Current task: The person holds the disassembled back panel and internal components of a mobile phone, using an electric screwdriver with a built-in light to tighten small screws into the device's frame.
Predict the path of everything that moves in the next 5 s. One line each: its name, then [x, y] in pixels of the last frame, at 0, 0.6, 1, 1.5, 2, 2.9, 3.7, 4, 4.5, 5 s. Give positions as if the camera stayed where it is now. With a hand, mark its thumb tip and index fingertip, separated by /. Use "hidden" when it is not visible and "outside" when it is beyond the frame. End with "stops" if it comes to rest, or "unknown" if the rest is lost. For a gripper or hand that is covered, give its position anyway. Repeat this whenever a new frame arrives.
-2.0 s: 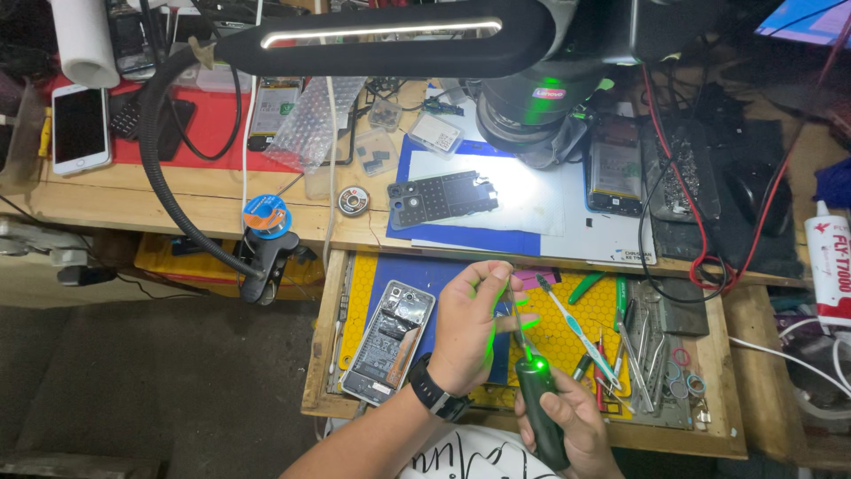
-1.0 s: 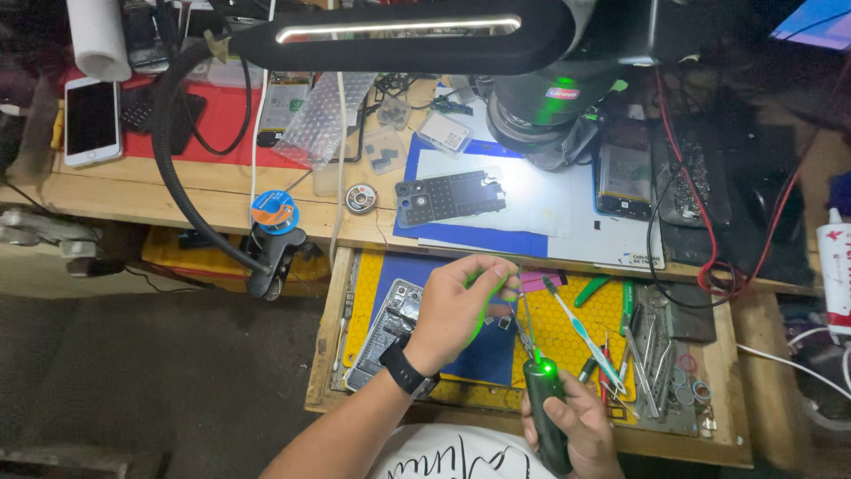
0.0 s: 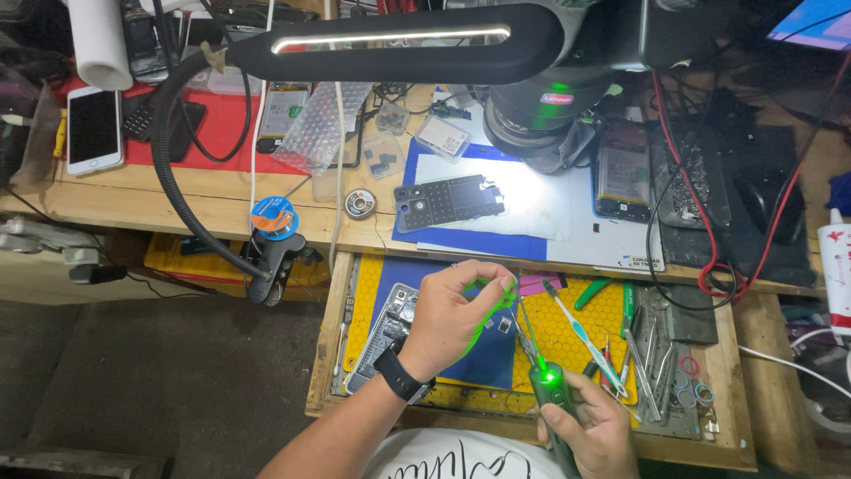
dark electric screwdriver with green light: [553, 406] [554, 410] [555, 410] [573, 405] [569, 392] [563, 395] [567, 387] [563, 387] [557, 383] [556, 375]
smartphone with exposed internals: [390, 339] [390, 339] [390, 339] [390, 339] [390, 339] [396, 346] [347, 334] [349, 330] [350, 326] [340, 332]
left hand: [506, 281]/[512, 282] [501, 275]/[514, 278] [506, 271]/[512, 276] [385, 271]/[388, 290] [324, 348]/[315, 322] [411, 370]/[376, 310] [323, 323]/[389, 320] [319, 317]/[397, 312] [318, 314]/[398, 309] [318, 333]/[382, 312]
right hand: [548, 409]/[547, 374] [567, 407]/[538, 387] [568, 406]/[537, 384] [578, 391]/[551, 370] [579, 381]/[553, 360] [573, 380]/[547, 363] [579, 376]/[550, 353] [574, 375]/[547, 351] [566, 369]/[543, 353] [563, 364]/[539, 346]

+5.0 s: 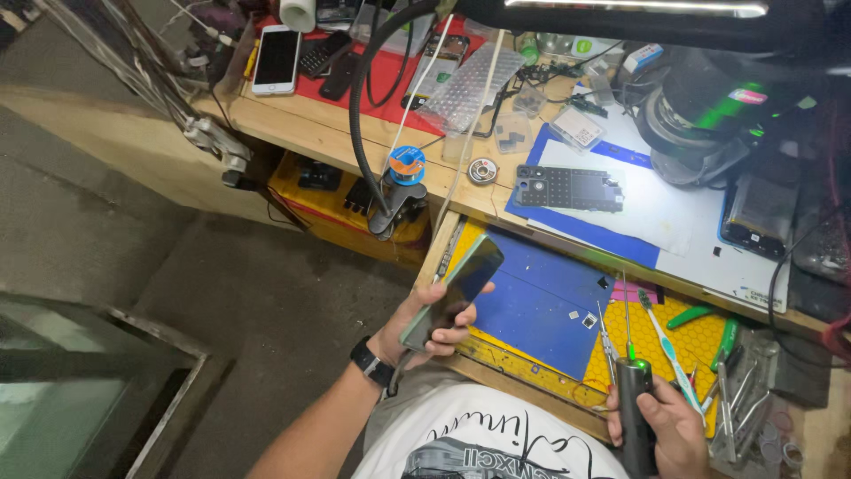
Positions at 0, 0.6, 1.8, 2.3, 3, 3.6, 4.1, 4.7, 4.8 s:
dark electric screwdriver with green light: [636, 407] [633, 407] [642, 418] [605, 377] [615, 378] [611, 383] [605, 390] [637, 405] [642, 405]
smartphone with exposed internals: [452, 293] [476, 286] [539, 292] [549, 329] [555, 322] stops
left hand: [438, 286]/[490, 288] [473, 299]/[492, 256] [542, 309]/[540, 262] [559, 334]/[553, 297] [549, 323]/[540, 288] [544, 312]/[537, 288] stops
right hand: [648, 397]/[622, 374] [640, 396]/[621, 377] [642, 407]/[628, 389] [594, 369]/[595, 352] [603, 372]/[603, 351] [621, 383]/[598, 352] [607, 401]/[592, 363] [622, 410]/[622, 379] [628, 408]/[629, 382]

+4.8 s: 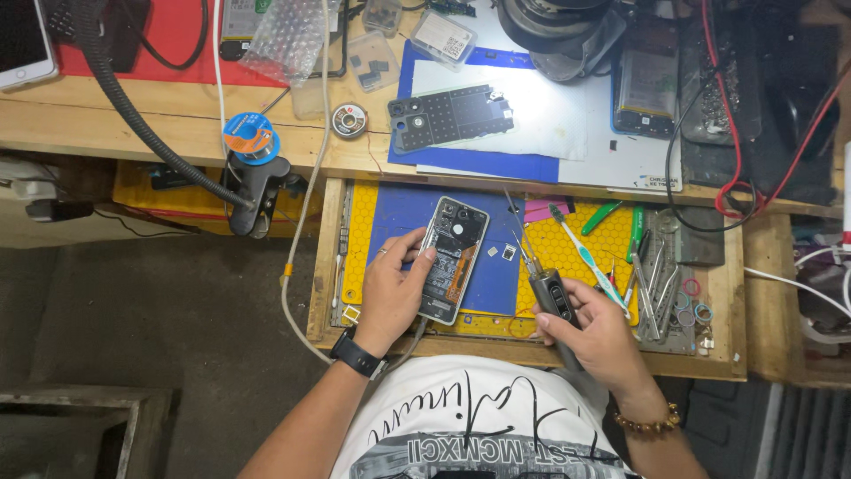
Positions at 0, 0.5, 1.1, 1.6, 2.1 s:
dark electric screwdriver with green light: [555, 310] [597, 294] [707, 164] [702, 133] [705, 130]
right hand: [541, 319]/[539, 291] [588, 295]/[585, 272] [682, 171]/[721, 148] [655, 144]/[718, 108] [609, 247]/[618, 244]

